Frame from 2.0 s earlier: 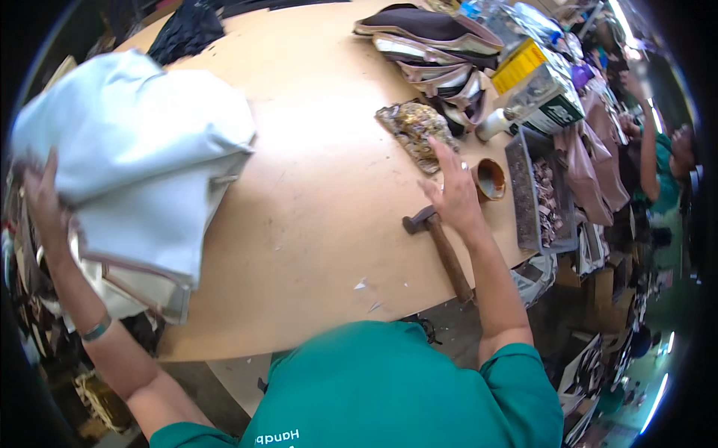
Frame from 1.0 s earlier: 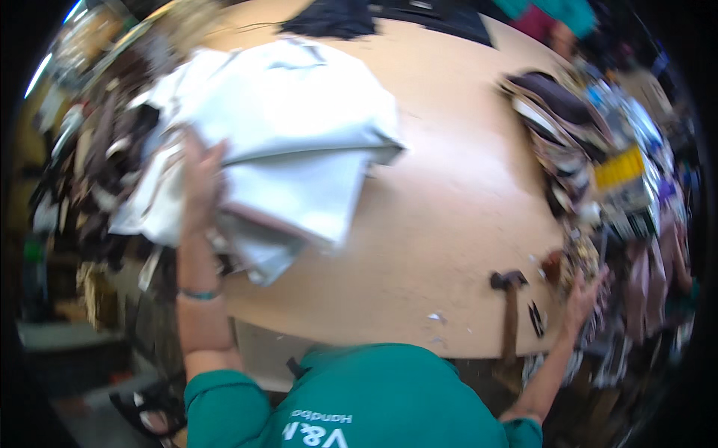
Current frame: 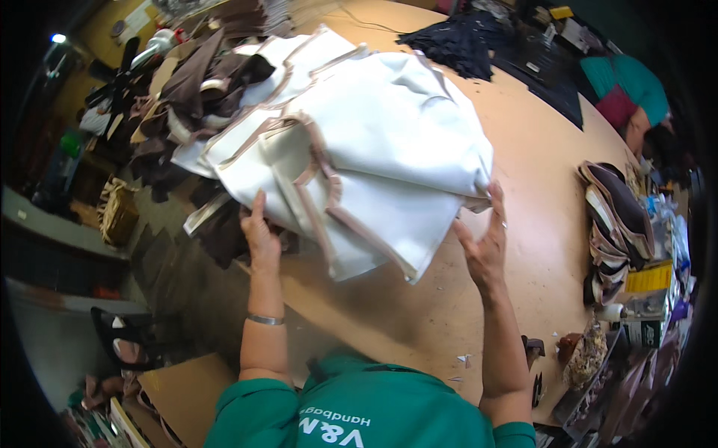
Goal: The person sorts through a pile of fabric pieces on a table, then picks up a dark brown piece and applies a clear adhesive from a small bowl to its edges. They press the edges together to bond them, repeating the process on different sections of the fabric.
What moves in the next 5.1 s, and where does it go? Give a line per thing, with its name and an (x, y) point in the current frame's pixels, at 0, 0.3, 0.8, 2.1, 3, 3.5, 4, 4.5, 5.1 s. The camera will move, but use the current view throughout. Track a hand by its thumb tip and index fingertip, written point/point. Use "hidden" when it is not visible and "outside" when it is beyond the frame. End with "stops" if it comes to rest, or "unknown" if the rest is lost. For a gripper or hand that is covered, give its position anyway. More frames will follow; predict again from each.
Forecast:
stack of white fabric pieces with tan trim: (365, 162) (364, 159) (393, 160) (468, 167) (493, 162) (426, 123) stops
white fabric piece with tan trim: hidden hidden hidden (263, 108) (262, 109) (271, 80) outside (505, 157) (505, 157)
left hand: (260, 191)/(252, 190) (265, 192)/(263, 181) (280, 194)/(280, 184) (405, 194)/(415, 187) (217, 164)/(202, 155) (238, 100)/(233, 90) outside (464, 249)/(475, 226) (302, 223)/(301, 212)
right hand: (456, 224)/(495, 183) (446, 202)/(482, 151) (533, 92)/(557, 58) (537, 241)/(535, 210) (550, 237)/(559, 208) (548, 236)/(559, 208) (547, 236)/(557, 207) (541, 222)/(559, 198) (392, 297)/(394, 266)

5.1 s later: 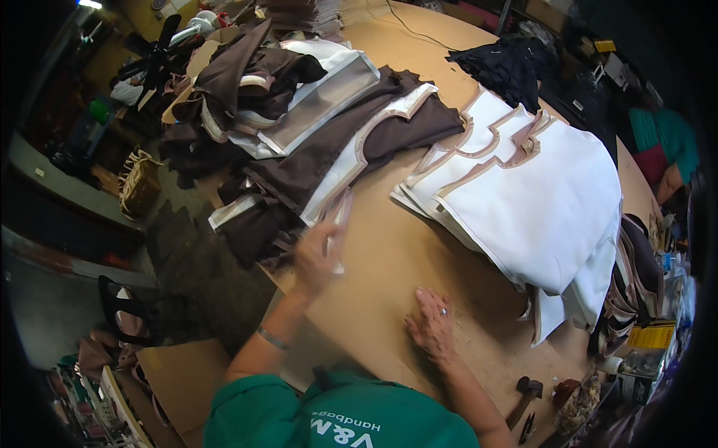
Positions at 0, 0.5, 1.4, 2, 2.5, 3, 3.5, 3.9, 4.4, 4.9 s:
small bundle of brown pieces with pink-lined edges: (249, 78) (249, 78) (249, 78) (249, 78) (253, 72) (253, 73) (254, 74) (250, 73) (248, 74) (242, 47)
left hand: (334, 237)/(335, 227) (370, 281)/(373, 266) (372, 278)/(374, 268) (287, 201)/(285, 196) (217, 84)/(221, 80) (236, 77)/(225, 78) (231, 73)/(230, 73) (231, 140)/(224, 96) (238, 118)/(246, 88) (215, 62)/(209, 53)
right hand: (409, 321)/(418, 292) (400, 317)/(409, 289) (401, 315)/(410, 286) (402, 313)/(410, 285) (412, 326)/(422, 300) (414, 327)/(426, 301) stops

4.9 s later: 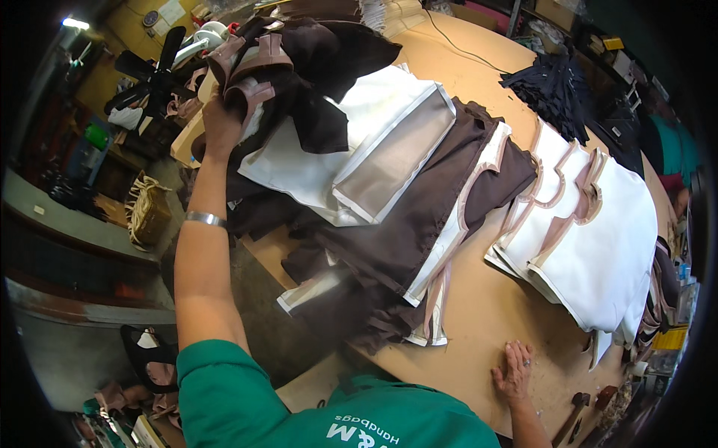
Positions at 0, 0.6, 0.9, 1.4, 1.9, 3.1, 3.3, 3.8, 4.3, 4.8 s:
white fabric piece with grey panel: (359, 146) (359, 146) (359, 146) (359, 146) (359, 146) (359, 146) (359, 146) (359, 146) (346, 152) (380, 170)
small bundle of brown pieces with pink-lined edges: (292, 73) (324, 164) (315, 167) (319, 164) (336, 197) (175, 61) (217, 66) (225, 99) (242, 105) (242, 105)
left hand: (254, 94)/(241, 79) (342, 238)/(345, 202) (294, 250)/(270, 219) (301, 254)/(298, 232) (266, 261)/(293, 240) (144, 24)/(153, 15) (182, 84)/(192, 76) (233, 97)/(241, 100) (282, 147)/(277, 146) (430, 0)/(459, 2)
right hand: (494, 369)/(508, 346) (380, 280)/(378, 247) (385, 262)/(418, 200) (415, 223)/(476, 151) (358, 316)/(349, 289) (405, 311)/(406, 286) (412, 314)/(411, 286) (419, 309)/(421, 285) (371, 223)/(372, 182) (428, 233)/(435, 212)

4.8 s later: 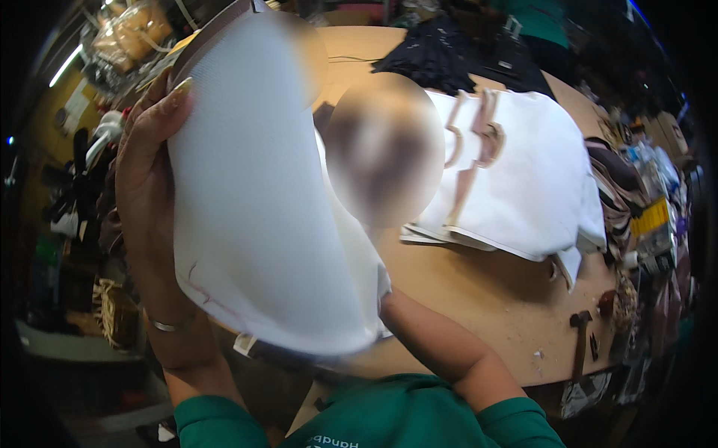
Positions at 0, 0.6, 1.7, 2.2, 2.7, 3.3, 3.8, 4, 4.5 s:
white fabric piece with grey panel: (269, 202) (552, 173) (549, 164) stops
stack of brown fabric pieces with white trim: (316, 220) (316, 220) (321, 220) (342, 224) (354, 226) (362, 230) stops
bunch of brown fabric pieces with gold logo: (212, 206) (212, 206) (212, 206) (212, 206) (212, 206) (221, 201) (232, 210) (235, 219) (233, 217)
left hand: (173, 86)/(210, 59) (516, 253)/(516, 203) (263, 225)/(256, 190) (289, 259)/(292, 249) (316, 234)/(297, 225) (226, 260)/(207, 226) (262, 235)/(263, 228) (307, 243)/(303, 237) (261, 223)/(247, 207)
right hand: (331, 239)/(338, 217) (620, 177)/(626, 160) (483, 288)/(502, 241) (613, 349)/(548, 280) (410, 283)/(425, 247) (453, 282)/(462, 254) (451, 282)/(461, 255) stops

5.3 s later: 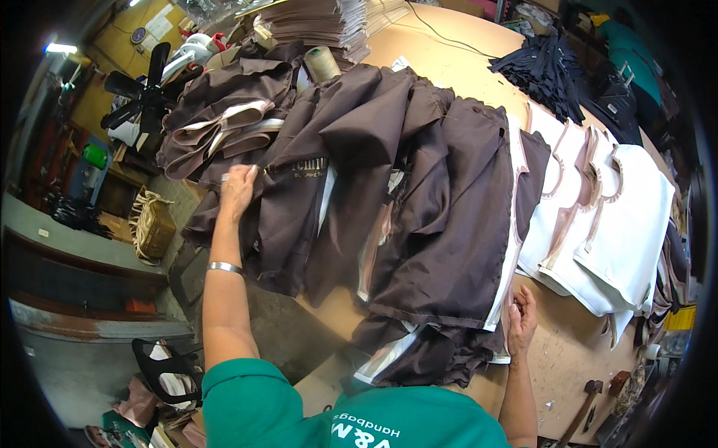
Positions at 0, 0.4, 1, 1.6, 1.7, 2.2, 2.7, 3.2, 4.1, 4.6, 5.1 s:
stack of brown fabric pieces with white trim: (454, 224) (454, 224) (472, 225) (468, 211) (467, 201) (510, 182) (512, 205) (584, 209) stops
bunch of brown fabric pieces with gold logo: (320, 174) (333, 168) (373, 167) (387, 153) (383, 151) (437, 135) stops
single dark brown piece with white edging: hidden hidden hidden hidden hidden hidden hidden (504, 330) (563, 359) (556, 373) (557, 371)
left hand: (258, 171)/(248, 164) (276, 188)/(276, 186) (304, 147)/(307, 144) (335, 183)/(330, 168) (334, 188)/(330, 172) (414, 161)/(411, 144) (380, 142)/(387, 133) (518, 280)/(543, 268) (579, 396)/(586, 387) (583, 387)/(584, 373) (580, 389)/(583, 379)
right hand: (513, 307)/(523, 287) (511, 307)/(528, 283) (507, 291)/(527, 264) (439, 270)/(464, 207) (434, 266)/(448, 202) (499, 230)/(523, 163) (553, 257)/(590, 231) (539, 336)/(569, 314) (585, 396)/(597, 376) (595, 398)/(609, 375) (600, 399)/(619, 388)

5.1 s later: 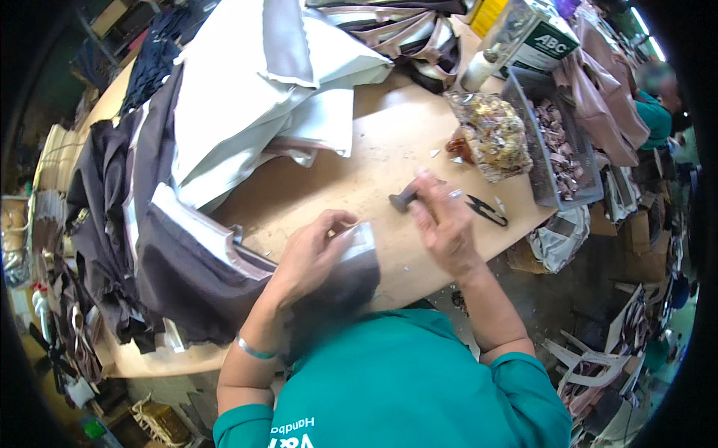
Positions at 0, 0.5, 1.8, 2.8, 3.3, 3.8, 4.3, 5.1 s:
lumpy glue-crusted cover: (491, 134) (530, 120) (406, 164) stops
single dark brown piece with white edging: (236, 280) (242, 274) (219, 279) (218, 285) (218, 285) (222, 284) stops
left hand: (350, 238)/(348, 223) (347, 237)/(342, 233) (348, 257)/(343, 243) (348, 267)/(329, 249) (348, 273)/(339, 245) (345, 294)/(351, 289) (351, 299)/(352, 292) (345, 297)/(347, 298)
right hand: (419, 206)/(428, 166) (529, 127)/(553, 106) (369, 268)/(329, 261) (359, 259)/(341, 225) (358, 247)/(342, 220) (377, 267)/(358, 241) (374, 284)/(348, 272) (369, 263)/(358, 239)

